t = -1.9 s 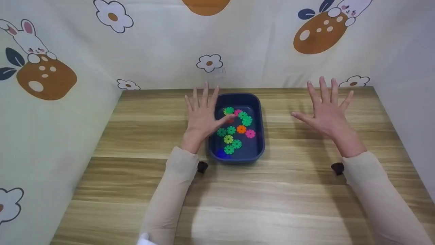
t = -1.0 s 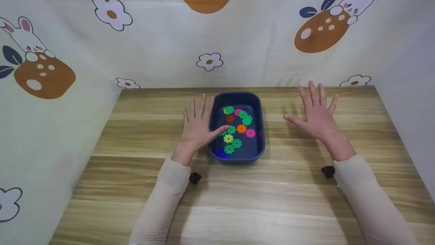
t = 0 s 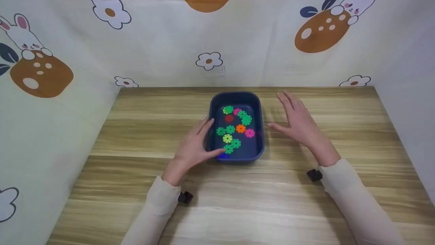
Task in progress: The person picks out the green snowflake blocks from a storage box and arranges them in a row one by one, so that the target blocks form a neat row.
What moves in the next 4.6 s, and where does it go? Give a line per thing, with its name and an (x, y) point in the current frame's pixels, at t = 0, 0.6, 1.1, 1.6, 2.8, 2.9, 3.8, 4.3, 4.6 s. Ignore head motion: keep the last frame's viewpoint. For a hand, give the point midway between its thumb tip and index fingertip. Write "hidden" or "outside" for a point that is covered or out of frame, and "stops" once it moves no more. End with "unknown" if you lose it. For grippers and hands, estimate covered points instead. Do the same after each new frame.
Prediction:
green snowflake block: (228, 149) (228, 149) (228, 149) (228, 149) (226, 153) (225, 154) (223, 150) (222, 145) (222, 141)
right hand: (270, 111) (251, 117) (232, 125) (224, 138) (224, 152) (223, 151) (221, 148) (219, 143) (219, 140)

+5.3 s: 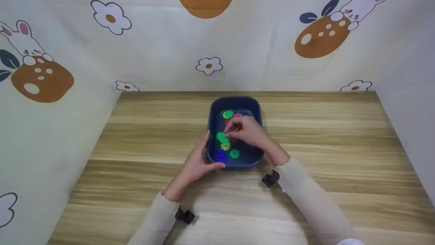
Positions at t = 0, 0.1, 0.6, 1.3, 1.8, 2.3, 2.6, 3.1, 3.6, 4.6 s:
green snowflake block: (224, 140) (225, 137) (229, 129) (240, 119) (249, 113) (257, 109) (261, 107) (267, 107) (271, 107) (273, 117)
right hand: (223, 136) (224, 134) (229, 128) (240, 118) (250, 112) (258, 109) (263, 107) (269, 106) (273, 108) (276, 117)

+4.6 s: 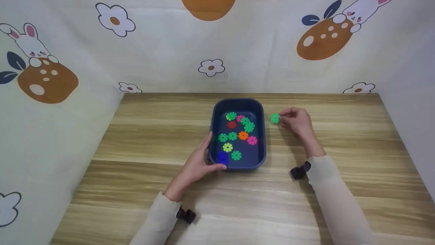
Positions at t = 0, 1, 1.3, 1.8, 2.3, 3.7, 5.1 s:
right hand: (278, 119) (280, 122) (281, 120) (280, 116) (279, 112) (248, 112) (222, 138)

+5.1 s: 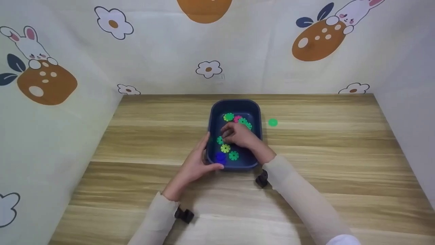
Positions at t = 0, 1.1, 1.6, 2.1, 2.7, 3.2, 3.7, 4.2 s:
green snowflake block: (221, 140) (222, 148) (221, 144) (222, 131) (235, 120) (247, 114) (257, 112) (266, 113)
right hand: (219, 138) (218, 146) (217, 143) (219, 130) (234, 118) (246, 113) (257, 111) (267, 113)

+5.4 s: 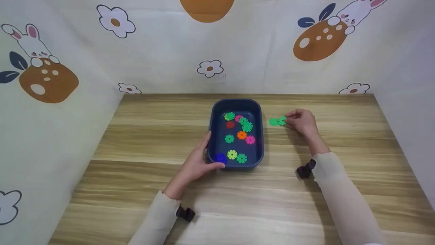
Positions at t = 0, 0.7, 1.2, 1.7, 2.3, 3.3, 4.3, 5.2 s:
green snowflake block: (242, 159) (242, 159) (242, 159) (242, 159) (242, 159) (242, 159) (236, 161) (229, 162)
right hand: (283, 121) (285, 123) (284, 123) (284, 124) (284, 123) (253, 123) (234, 162) (228, 163)

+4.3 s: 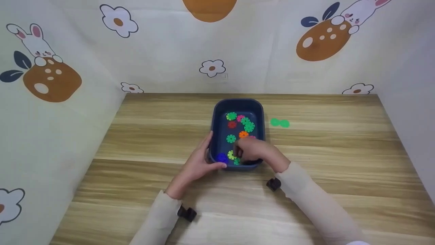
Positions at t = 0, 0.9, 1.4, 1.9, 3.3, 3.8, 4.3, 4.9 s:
green snowflake block: (238, 161) (230, 162) (231, 160) (229, 155) (247, 124) (266, 116) (282, 114) (297, 123)
right hand: (236, 162) (230, 163) (227, 158) (226, 153) (248, 122) (267, 115) (283, 113) (297, 122)

